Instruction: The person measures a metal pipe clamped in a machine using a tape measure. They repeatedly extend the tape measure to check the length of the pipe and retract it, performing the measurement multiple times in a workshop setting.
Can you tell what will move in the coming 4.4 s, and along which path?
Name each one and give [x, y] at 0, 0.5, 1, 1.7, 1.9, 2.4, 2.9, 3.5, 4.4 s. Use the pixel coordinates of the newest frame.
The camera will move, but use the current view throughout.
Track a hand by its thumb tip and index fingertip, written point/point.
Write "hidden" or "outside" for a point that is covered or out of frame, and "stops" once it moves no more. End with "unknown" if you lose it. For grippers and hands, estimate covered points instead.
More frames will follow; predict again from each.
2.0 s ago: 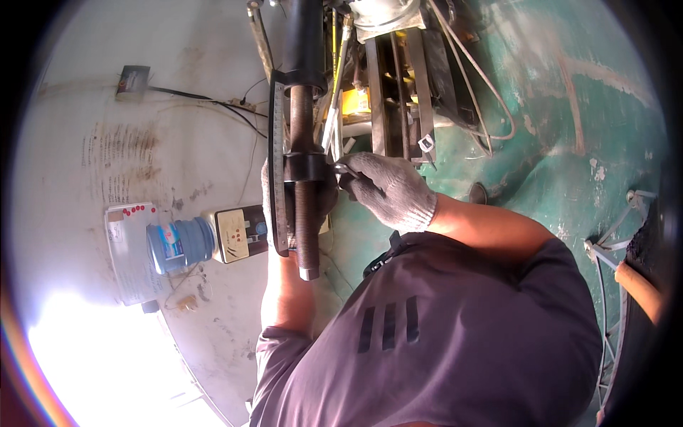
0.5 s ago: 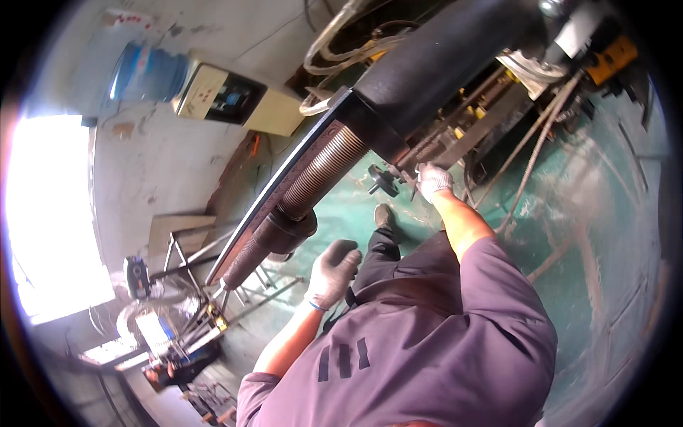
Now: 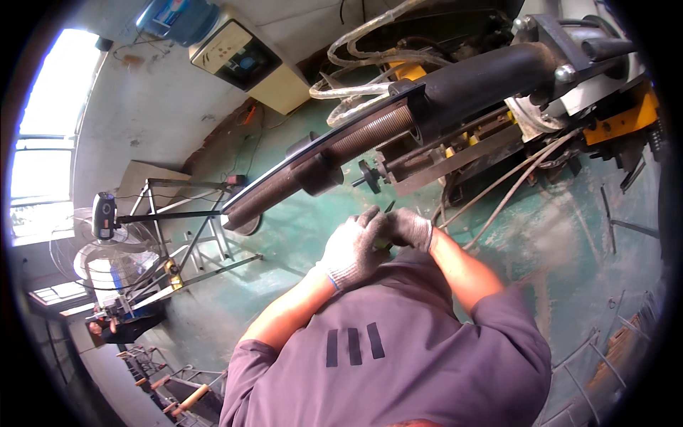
green and black tape measure: [381, 244] [394, 238] [367, 254] [351, 273] [348, 266] [353, 256] [358, 244] [268, 267] [191, 301]
left hand: [384, 252]/[382, 216] [402, 242]/[398, 206] [370, 238]/[368, 239] [348, 255]/[348, 255] [346, 250]/[346, 251] [367, 225]/[357, 229] [375, 246]/[362, 235] [283, 257]/[281, 253] [205, 274]/[199, 268]
right hand: [379, 234]/[377, 229] [390, 218]/[389, 228] [411, 199]/[414, 209] [427, 168]/[433, 180] [421, 171]/[426, 183] [368, 235]/[364, 225] [379, 239]/[378, 229] [482, 159]/[472, 146] [381, 156]/[374, 180]

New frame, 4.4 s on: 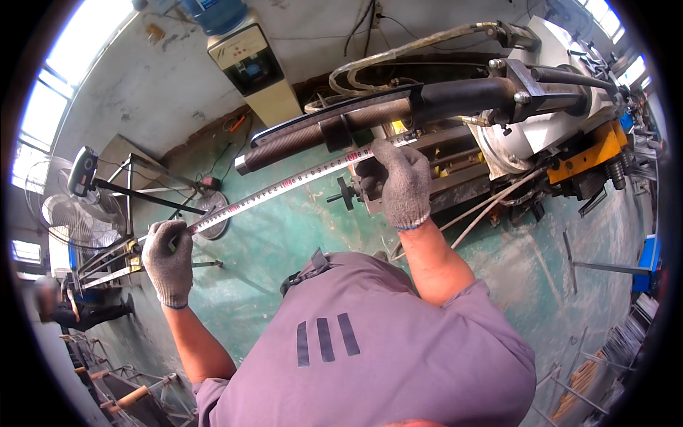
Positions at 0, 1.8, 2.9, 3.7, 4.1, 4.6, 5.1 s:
green and black tape measure: [174, 241] [177, 227] [250, 246] [279, 260] [280, 261] [287, 260] [267, 251]
left hand: [185, 234]/[182, 225] [185, 219]/[183, 209] [262, 248]/[260, 241] [280, 249]/[285, 252] [280, 250]/[285, 252] [286, 250]/[291, 253] [275, 246]/[278, 246]
right hand: [378, 142]/[368, 161] [374, 138]/[367, 149] [364, 177]/[360, 196] [367, 163]/[365, 143] [337, 135]/[338, 124] [342, 140]/[342, 126] [355, 151]/[354, 133]

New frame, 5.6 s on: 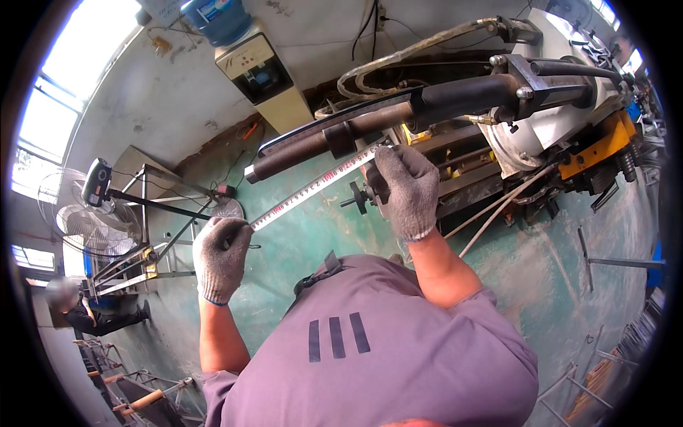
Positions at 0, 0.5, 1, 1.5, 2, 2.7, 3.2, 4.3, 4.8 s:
green and black tape measure: [232, 238] [226, 220] [230, 209] [230, 207] [230, 209] [232, 210] [253, 234] [314, 257] [373, 239]
left hand: [247, 230]/[244, 226] [239, 211]/[237, 206] [246, 205]/[242, 196] [245, 202]/[241, 193] [246, 203]/[241, 195] [245, 204]/[242, 197] [266, 232]/[265, 228] [324, 252]/[322, 256] [379, 233]/[373, 238]
right hand: [379, 152]/[375, 168] [399, 142]/[392, 156] [409, 138]/[403, 150] [409, 137]/[402, 151] [408, 137]/[401, 153] [409, 136]/[401, 150] [392, 150]/[376, 155] [376, 219]/[376, 201] [384, 224]/[384, 228]

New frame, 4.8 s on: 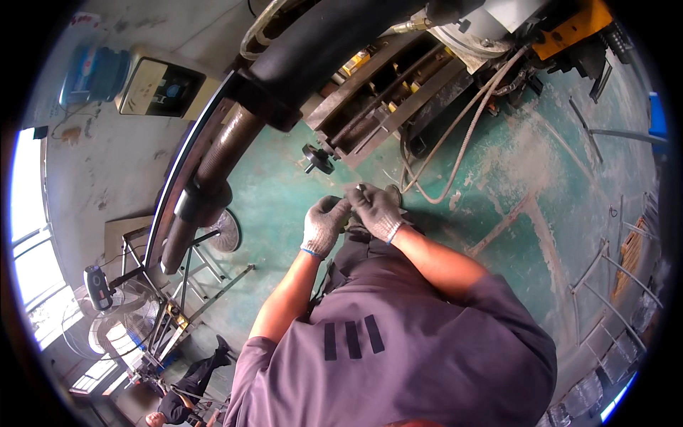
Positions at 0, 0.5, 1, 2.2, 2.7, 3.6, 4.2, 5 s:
green and black tape measure: [341, 217] [336, 211] [342, 162] [361, 160] stops
metal hex key: hidden hidden [378, 131] [397, 179] [332, 204] [291, 199] [267, 223] [245, 205]
left hand: [347, 203]/[345, 208] [334, 192]/[334, 198] [347, 167]/[339, 160] [347, 179]/[335, 168] [300, 195]/[307, 192] [236, 181]/[248, 176] [188, 149]/[222, 141] [194, 114]/[245, 110]
right hand: [349, 192]/[353, 191] [375, 137]/[373, 134] [387, 145]/[388, 141] [410, 197]/[411, 196] [351, 190]/[345, 193] [328, 186]/[326, 175] [285, 223]/[284, 208] [241, 207]/[245, 194]

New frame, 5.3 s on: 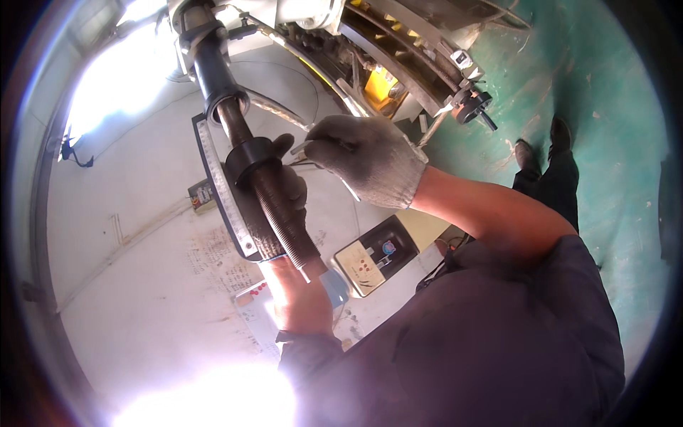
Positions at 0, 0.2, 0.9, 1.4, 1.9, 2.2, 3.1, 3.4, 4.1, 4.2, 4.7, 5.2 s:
metal hex key: [318, 165] [296, 147] [282, 160] [281, 162] hidden hidden [279, 162] [291, 155] [304, 135] [304, 132] [286, 141] [287, 147]
left hand: [241, 162]/[263, 138] [239, 162]/[260, 142] [246, 167]/[243, 153] [239, 168]/[244, 155] [267, 163]/[249, 155] [271, 167]/[249, 156] [267, 163]/[251, 149] [256, 156]/[258, 140] [254, 146]/[265, 131] [259, 142]/[266, 129] [256, 154]/[268, 136] [232, 173]/[263, 143]
right hand: [312, 153]/[313, 148] [304, 153]/[306, 145] [296, 158]/[298, 153] [299, 149]/[294, 149] [290, 146]/[281, 146] [296, 151]/[285, 148] [297, 154]/[291, 152] [295, 156]/[304, 150] [314, 149]/[327, 162] [317, 150]/[325, 155] [297, 136]/[298, 128] [294, 150]/[291, 136]

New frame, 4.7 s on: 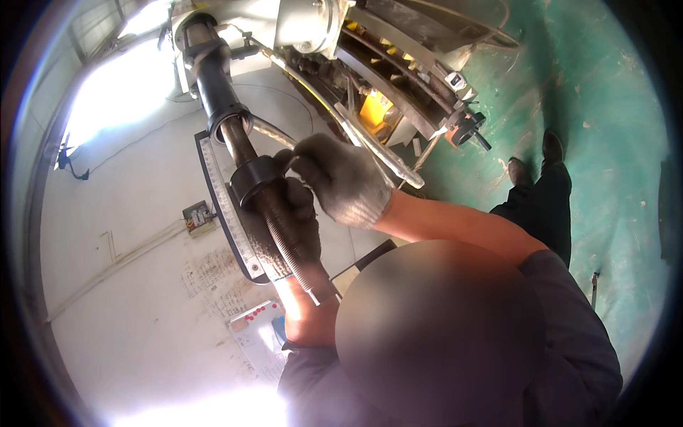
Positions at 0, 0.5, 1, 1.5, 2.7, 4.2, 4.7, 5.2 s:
left hand: [259, 176]/[271, 158] [235, 194]/[265, 166] [239, 186]/[255, 173] [252, 186]/[261, 170] [262, 157]/[271, 145] [256, 179]/[280, 158] [276, 194]/[298, 170] [417, 178]/[430, 174]
right hand: [301, 159]/[302, 150] [298, 172]/[296, 158] [301, 171]/[290, 163] [307, 168]/[297, 170] [306, 158]/[313, 159] [382, 79]/[379, 77] [466, 90]/[465, 70] [468, 93]/[468, 83]

